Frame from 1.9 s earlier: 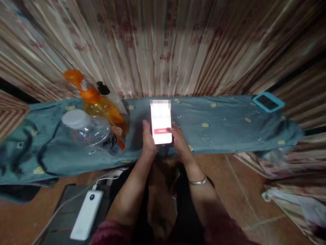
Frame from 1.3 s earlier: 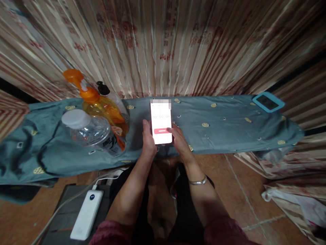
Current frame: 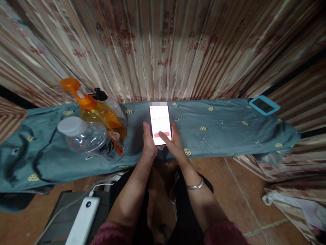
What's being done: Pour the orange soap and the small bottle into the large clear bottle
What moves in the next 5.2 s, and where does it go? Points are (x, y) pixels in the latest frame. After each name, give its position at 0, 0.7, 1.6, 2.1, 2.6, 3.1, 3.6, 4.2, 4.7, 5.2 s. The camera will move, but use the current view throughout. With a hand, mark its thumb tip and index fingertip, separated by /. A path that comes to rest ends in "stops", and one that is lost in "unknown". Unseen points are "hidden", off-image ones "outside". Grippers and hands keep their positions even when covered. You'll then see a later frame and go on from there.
smartphone: (160, 124) (160, 126) (159, 122) (158, 119) (157, 119) (154, 119) (150, 116) (195, 121) (233, 124) (250, 125)
white tissue: hidden (162, 147) (161, 145) (161, 143) (161, 144) (160, 144) (156, 143) (163, 135) (164, 133) (165, 133)
left hand: (144, 120)/(158, 121) (143, 119)/(156, 120) (144, 117)/(156, 117) (143, 116)/(155, 115) (143, 116)/(155, 114) (141, 116)/(154, 113) (139, 116)/(153, 110) (167, 123)/(174, 123) (172, 126)/(176, 126) (173, 126)/(176, 127)
right hand: (159, 132)/(166, 119) (166, 127)/(162, 124) (172, 119)/(159, 120) (168, 117)/(157, 120) (167, 118)/(158, 121) (162, 120)/(158, 118) (150, 133)/(166, 118) (194, 133)/(189, 133) unknown

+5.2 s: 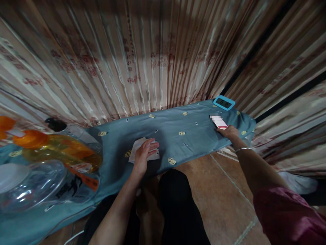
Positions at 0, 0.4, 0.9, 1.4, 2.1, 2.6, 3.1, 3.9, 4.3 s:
smartphone: (219, 122) (217, 123) (220, 136) stops
white tissue: (143, 150) (141, 152) (130, 170) stops
large clear bottle: (45, 185) (45, 185) (45, 185) (53, 186) (97, 171) (105, 158) (86, 170) stops
white bottle cap: (9, 177) (9, 177) (9, 177) (31, 167) (87, 154) (83, 147) (47, 168) (45, 167) (46, 164)
left hand: (148, 141)/(154, 140) (149, 142)/(154, 141) (113, 195)/(98, 178) (82, 176)/(10, 189) (113, 170)/(80, 165) (119, 160)/(91, 153) (105, 171)/(68, 167) stops
right hand: (217, 129)/(224, 129) (210, 130)/(223, 123) (151, 164)/(158, 146) (138, 185)/(142, 163) (145, 163)/(146, 151) (68, 157)/(87, 133) outside/(72, 159) (12, 192)/(64, 159) (21, 180)/(60, 160)

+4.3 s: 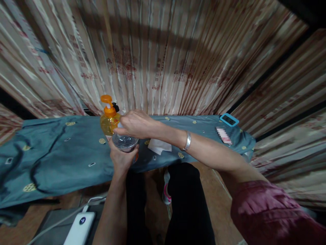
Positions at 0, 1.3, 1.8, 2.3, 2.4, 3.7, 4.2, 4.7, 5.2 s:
white bottle cap: (120, 125) hidden (120, 124) (120, 125) (121, 126) (147, 120) (167, 142) (165, 145) (178, 145)
right hand: (112, 128)/(123, 126) (117, 134)/(120, 124) (118, 132)/(121, 123) (119, 130)/(121, 123) (123, 130)/(119, 124) (142, 129)/(144, 122) (164, 143)/(167, 142) (161, 147)/(163, 143) (176, 146)/(178, 141)

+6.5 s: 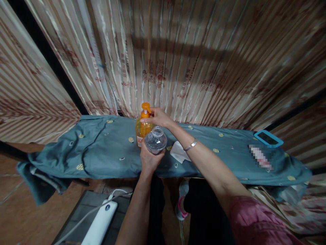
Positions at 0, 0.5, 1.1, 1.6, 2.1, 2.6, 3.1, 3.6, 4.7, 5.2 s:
orange soap bottle: (144, 130) (159, 123) (176, 142) (179, 150) (181, 148) stops
orange pump with tube: (146, 112) (167, 106) (184, 117) (186, 126) (188, 130) stops
left hand: (163, 149)/(147, 137) (162, 149)/(147, 137) (163, 150)/(145, 136) (164, 156)/(138, 140) (194, 158)/(172, 136) (188, 153)/(172, 134) stops
right hand: (140, 122)/(142, 116) (156, 115)/(160, 113) (175, 124)/(182, 126) (175, 134)/(183, 134) (180, 136)/(182, 133) (181, 138)/(180, 135) (184, 139)/(184, 129) stops

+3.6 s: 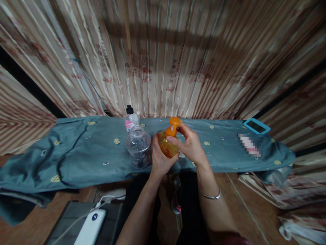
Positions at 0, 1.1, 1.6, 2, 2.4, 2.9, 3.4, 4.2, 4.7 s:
orange pump with tube: (173, 128) (173, 128) (173, 128) (173, 127) (174, 127) (173, 126) (185, 119) (241, 98) (218, 124)
right hand: (167, 138)/(169, 127) (166, 137)/(169, 127) (166, 137)/(167, 127) (167, 135)/(169, 127) (166, 135)/(173, 129) (165, 136)/(171, 129) (175, 130)/(177, 121) (218, 114)/(223, 104) unknown

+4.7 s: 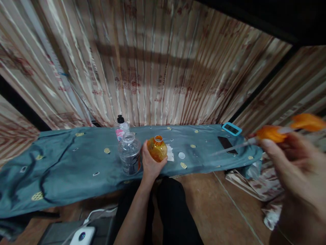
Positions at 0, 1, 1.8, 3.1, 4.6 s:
large clear bottle: (130, 154) (130, 154) (130, 154) (129, 151) (196, 151)
orange soap bottle: (157, 150) (156, 151) (169, 146) (165, 140) (166, 137)
orange pump with tube: (194, 128) (191, 141) stops
left hand: (164, 156)/(146, 140) (164, 157)/(145, 140) (178, 160)/(156, 139) (139, 157)/(125, 151) (174, 143)/(152, 124)

